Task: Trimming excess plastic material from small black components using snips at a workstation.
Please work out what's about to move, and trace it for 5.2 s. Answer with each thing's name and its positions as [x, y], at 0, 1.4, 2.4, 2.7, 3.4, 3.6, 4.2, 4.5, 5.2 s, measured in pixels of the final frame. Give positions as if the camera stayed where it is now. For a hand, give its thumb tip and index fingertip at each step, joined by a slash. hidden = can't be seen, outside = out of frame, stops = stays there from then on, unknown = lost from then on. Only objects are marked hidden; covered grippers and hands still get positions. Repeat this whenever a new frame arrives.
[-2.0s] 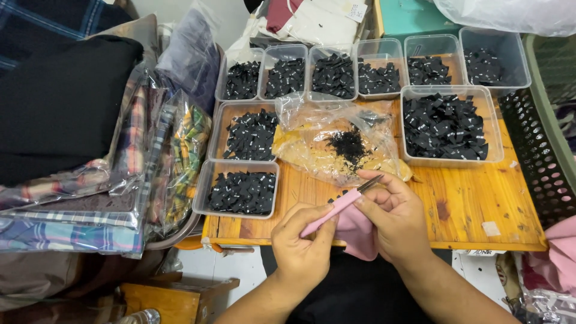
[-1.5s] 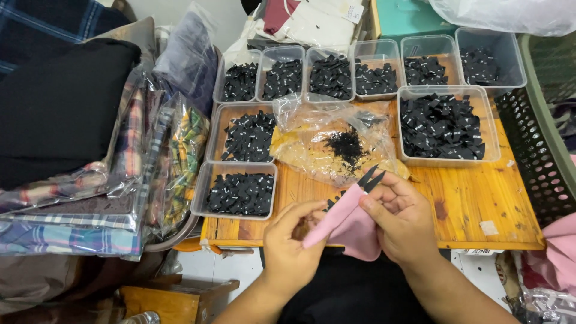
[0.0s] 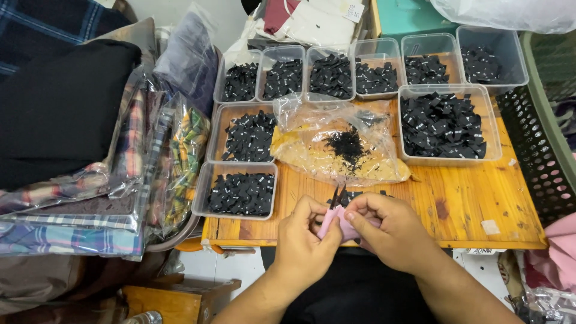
black-bladed thread snips: [336, 205] [341, 208] [331, 205] [332, 201] [319, 194] [315, 194] [319, 195] [321, 198] [322, 202]
pink cloth scrap: [342, 224] [348, 221] [348, 218] [347, 219] [339, 217] [338, 217] [343, 211] [349, 212] [346, 217]
left hand: [339, 217]/[328, 219] [346, 229]/[336, 217] [341, 217]/[326, 212] [336, 209]/[334, 208] [323, 203]/[321, 201] [320, 200]/[317, 200] [331, 208]/[319, 202] [330, 209]/[318, 208] [342, 225]/[313, 209]
right hand: [349, 216]/[348, 221] [352, 212]/[349, 204] [339, 231]/[344, 205] [338, 228]/[338, 190] [336, 230]/[338, 222] [338, 226]/[344, 229] [339, 223]/[341, 214] [356, 214]/[363, 213] [365, 200]/[352, 208]

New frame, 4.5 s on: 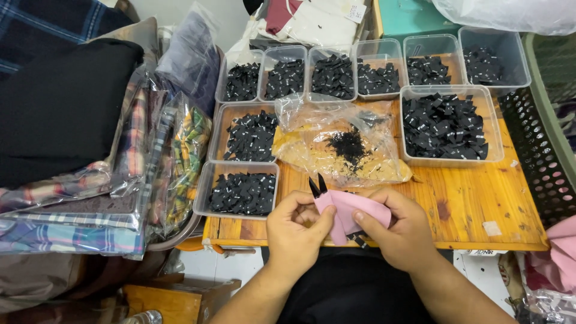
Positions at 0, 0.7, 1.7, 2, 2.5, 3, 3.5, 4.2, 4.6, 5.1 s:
pink cloth scrap: [351, 212] [349, 217] [340, 216] [343, 213] [339, 214] [337, 215] [335, 214] [337, 219] [333, 216] [335, 210]
left hand: [332, 209]/[320, 208] [345, 225]/[315, 209] [331, 210]/[325, 201] [333, 209]/[318, 206] [332, 209]/[320, 198] [333, 209]/[310, 211] [337, 220]/[324, 205] [335, 217]/[323, 210] [335, 216]/[316, 212] [337, 219]/[327, 187]
right hand: [358, 214]/[365, 213] [368, 200]/[354, 208] [348, 220]/[348, 200] [334, 222]/[342, 194] [351, 210]/[349, 202] [346, 230]/[348, 195] [340, 220]/[341, 207] [350, 215]/[341, 207] [341, 217]/[339, 210] [342, 215]/[343, 209]

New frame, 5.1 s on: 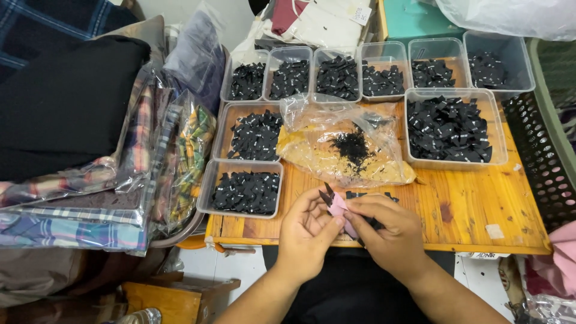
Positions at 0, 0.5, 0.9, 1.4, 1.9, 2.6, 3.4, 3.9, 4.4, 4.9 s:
black-bladed thread snips: [333, 202] [319, 211] [325, 201] [317, 192] [299, 188] [329, 202] [358, 215] [377, 207] [396, 196] [394, 203]
pink cloth scrap: [340, 210] [327, 217] [334, 219] [330, 210] [321, 193] [349, 207] [361, 220] [381, 218] [396, 202] [384, 215]
left hand: [342, 218]/[332, 186] [343, 226]/[328, 210] [336, 211]/[316, 183] [329, 199]/[309, 180] [313, 192]/[283, 173] [343, 206]/[322, 191] [359, 225]/[353, 192] [352, 221]/[348, 189] [360, 232]/[361, 226] [375, 227]/[375, 210]
right hand: [347, 215]/[348, 208] [342, 232]/[333, 216] [338, 227]/[339, 198] [332, 236]/[325, 227] [349, 215]/[344, 206] [399, 218]/[372, 171] [351, 217]/[334, 207] [386, 203]/[359, 216] [397, 202]/[382, 210] [398, 207]/[378, 220]

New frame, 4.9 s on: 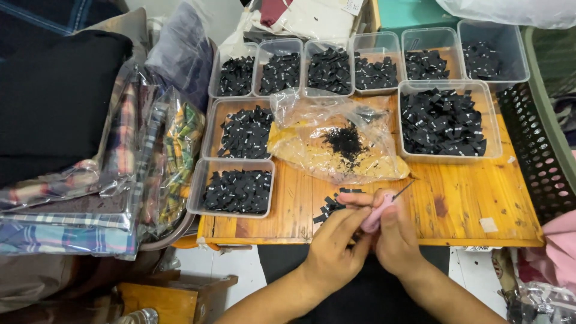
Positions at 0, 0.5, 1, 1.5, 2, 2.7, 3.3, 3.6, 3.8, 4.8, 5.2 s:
black-bladed thread snips: [387, 202] [379, 201] [379, 202] [338, 193] [328, 202] [329, 217] [343, 213] [343, 211] [343, 206] [336, 200] [334, 201]
pink cloth scrap: [377, 213] [372, 217] [370, 220] [347, 204] [341, 208] [344, 222] [347, 219] [348, 218] [348, 217] [346, 208] [344, 209]
left hand: [368, 226]/[368, 209] [371, 236]/[368, 214] [370, 228]/[371, 218] [349, 211]/[341, 202] [348, 217]/[347, 193] [360, 231]/[346, 209] [359, 225]/[348, 218] [356, 223]/[342, 204] [352, 220]/[342, 209] [341, 207]/[340, 194] [348, 208]/[339, 210]
right hand: [392, 205]/[371, 218] [396, 208]/[359, 196] [379, 216]/[370, 202] [359, 227]/[353, 197] [357, 215]/[357, 208] [351, 234]/[349, 216] [353, 235]/[350, 223] [354, 235]/[360, 180] [352, 236]/[354, 185] [347, 221]/[341, 216] [342, 224]/[347, 219]

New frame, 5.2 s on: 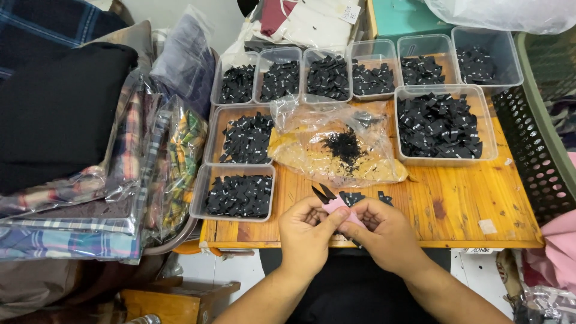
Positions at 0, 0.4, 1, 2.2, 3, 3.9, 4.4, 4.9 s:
black-bladed thread snips: [332, 203] [336, 200] [337, 206] [339, 210] [341, 209] [356, 246] [394, 180] [383, 153]
pink cloth scrap: [342, 212] [343, 210] [343, 217] [343, 220] [349, 224] [358, 250] [397, 186] [386, 157]
left hand: [346, 210]/[337, 212] [345, 209]/[331, 197] [346, 213]/[337, 206] [350, 217]/[334, 221] [348, 217]/[338, 191] [362, 249]/[365, 201] [330, 205]/[332, 184] [330, 206]/[332, 197]
right hand: [341, 226]/[346, 222] [341, 227]/[342, 208] [347, 224]/[338, 212] [345, 230]/[344, 216] [347, 232]/[342, 210] [369, 249]/[326, 246] [399, 182]/[391, 203] [391, 156]/[370, 162]

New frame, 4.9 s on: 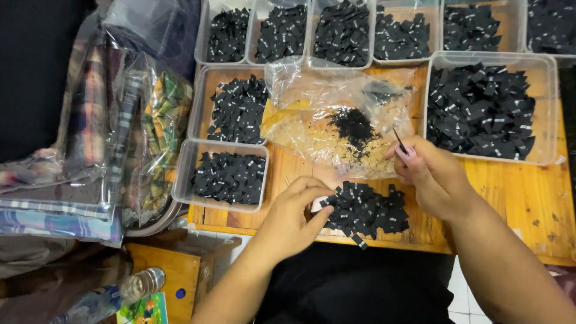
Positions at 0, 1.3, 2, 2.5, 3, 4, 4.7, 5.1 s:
black-bladed thread snips: [404, 149] [386, 146] [376, 151] [370, 149] [372, 155] [367, 154] stops
pink cloth scrap: [408, 155] [392, 150] [381, 154] [373, 151] [377, 157] stops
small black tag: [328, 202] [350, 121] [348, 123] [348, 128] [350, 128] [353, 135] stops
left hand: [330, 208]/[334, 196] [344, 127]/[348, 113] [347, 129]/[347, 114] [343, 131]/[342, 124] [342, 130]/[344, 126] [348, 135]/[349, 133] stops
right hand: [415, 157]/[386, 158] [385, 157]/[380, 142] [377, 158]/[369, 151] [374, 154]/[366, 165] [372, 161]/[369, 158] stops

